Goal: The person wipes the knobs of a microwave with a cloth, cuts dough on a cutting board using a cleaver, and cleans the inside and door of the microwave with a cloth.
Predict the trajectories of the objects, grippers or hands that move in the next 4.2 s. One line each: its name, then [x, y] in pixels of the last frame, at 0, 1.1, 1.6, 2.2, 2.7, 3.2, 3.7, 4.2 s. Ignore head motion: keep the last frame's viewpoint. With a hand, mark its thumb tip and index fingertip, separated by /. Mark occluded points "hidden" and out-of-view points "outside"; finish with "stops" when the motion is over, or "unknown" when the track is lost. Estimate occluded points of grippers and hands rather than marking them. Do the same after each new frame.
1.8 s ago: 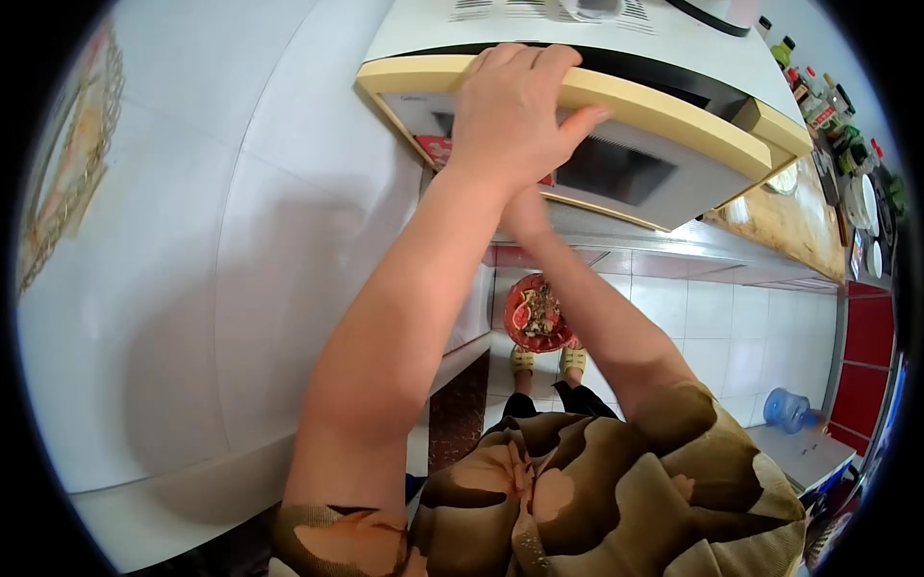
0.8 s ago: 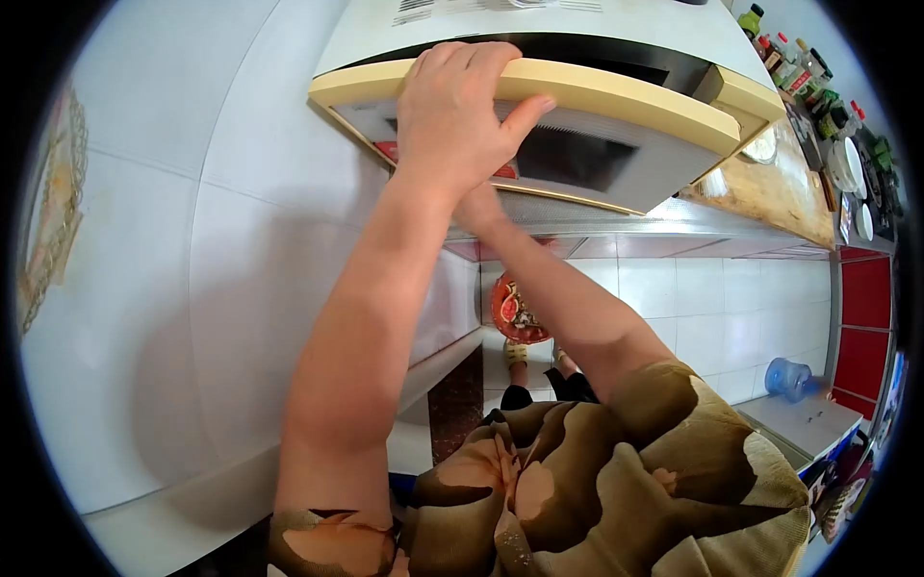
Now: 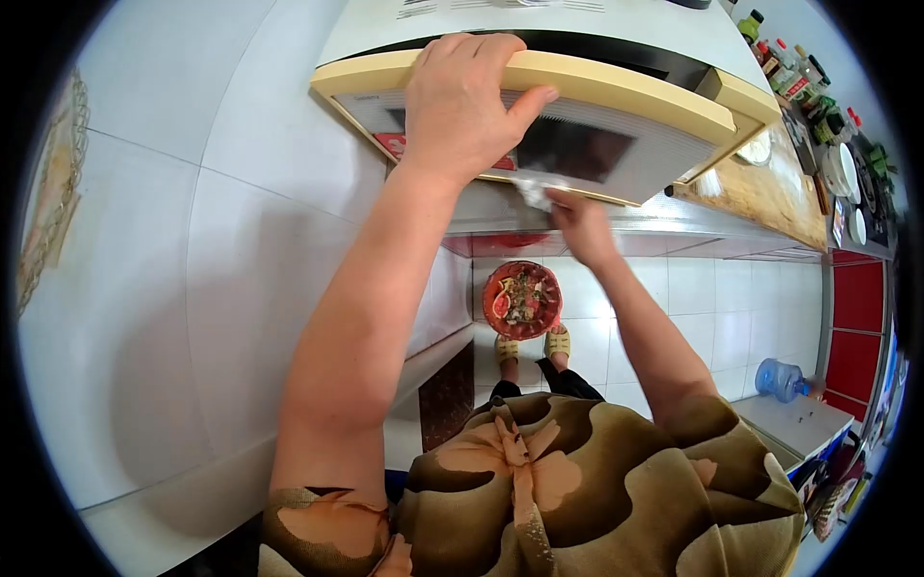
white wiping cloth: [533, 193] [681, 140] [538, 132] [610, 180] [668, 228] [672, 234] [674, 238] [676, 241]
microwave door with yellow trim: [523, 130] [525, 138] [492, 164] [510, 155] [495, 176] [502, 169] [563, 182] [591, 167]
left hand: [547, 89]/[520, 49] [533, 111]/[520, 45] [475, 234]/[432, 189] [467, 250]/[430, 204] [498, 153]/[434, 82] [366, 173]/[299, 134] [585, 121]/[566, 97] [610, 144]/[567, 103]
right hand: [553, 210]/[548, 193] [713, 140]/[716, 112] [566, 140]/[545, 92] [365, 108]/[368, 91] [672, 243]/[674, 181] [374, 117]/[375, 89] [728, 258]/[738, 214] [686, 242]/[708, 195]

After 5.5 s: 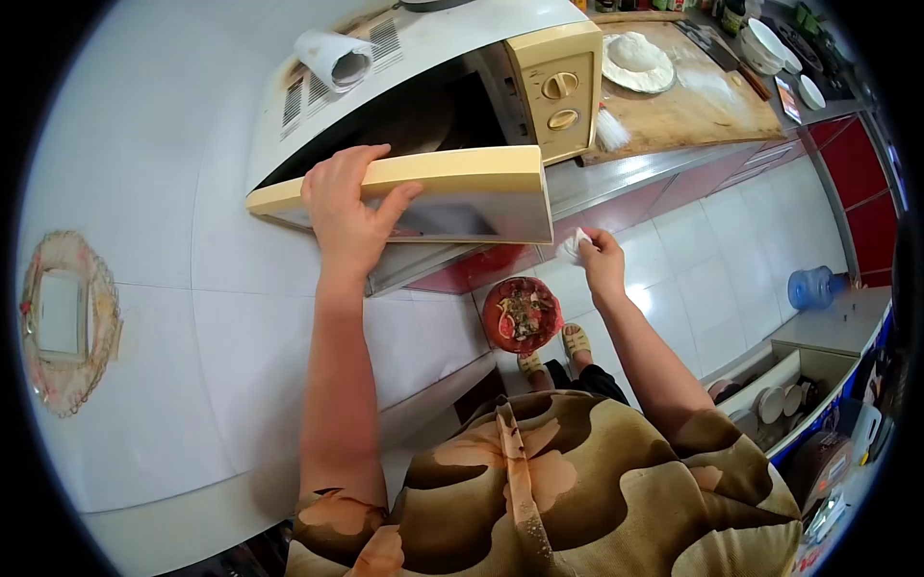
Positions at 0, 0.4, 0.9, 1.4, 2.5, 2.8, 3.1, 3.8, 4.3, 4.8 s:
white wiping cloth: [575, 247] [552, 217] [550, 212] [517, 263] [429, 254] [523, 232] [519, 233] [540, 228] [554, 224] hidden
microwave door with yellow trim: [411, 199] [409, 196] [402, 197] [407, 196] [424, 183] [420, 181] [399, 194] [376, 207] [397, 186] [374, 197]
left hand: [422, 183]/[389, 149] [422, 178]/[390, 152] [415, 174]/[381, 152] [422, 169]/[381, 151] [446, 167]/[420, 129] [430, 170]/[404, 136] [428, 171]/[399, 140] [421, 179]/[389, 150] [423, 167]/[391, 143] [417, 172]/[383, 147]
right hand: [581, 239]/[578, 234] [560, 207]/[556, 202] [555, 204]/[550, 201] [519, 257]/[516, 252] [430, 225]/[422, 223] [526, 229]/[514, 223] [521, 225]/[507, 222] [424, 230]/[417, 229] [558, 219]/[548, 214] [409, 235]/[402, 237]

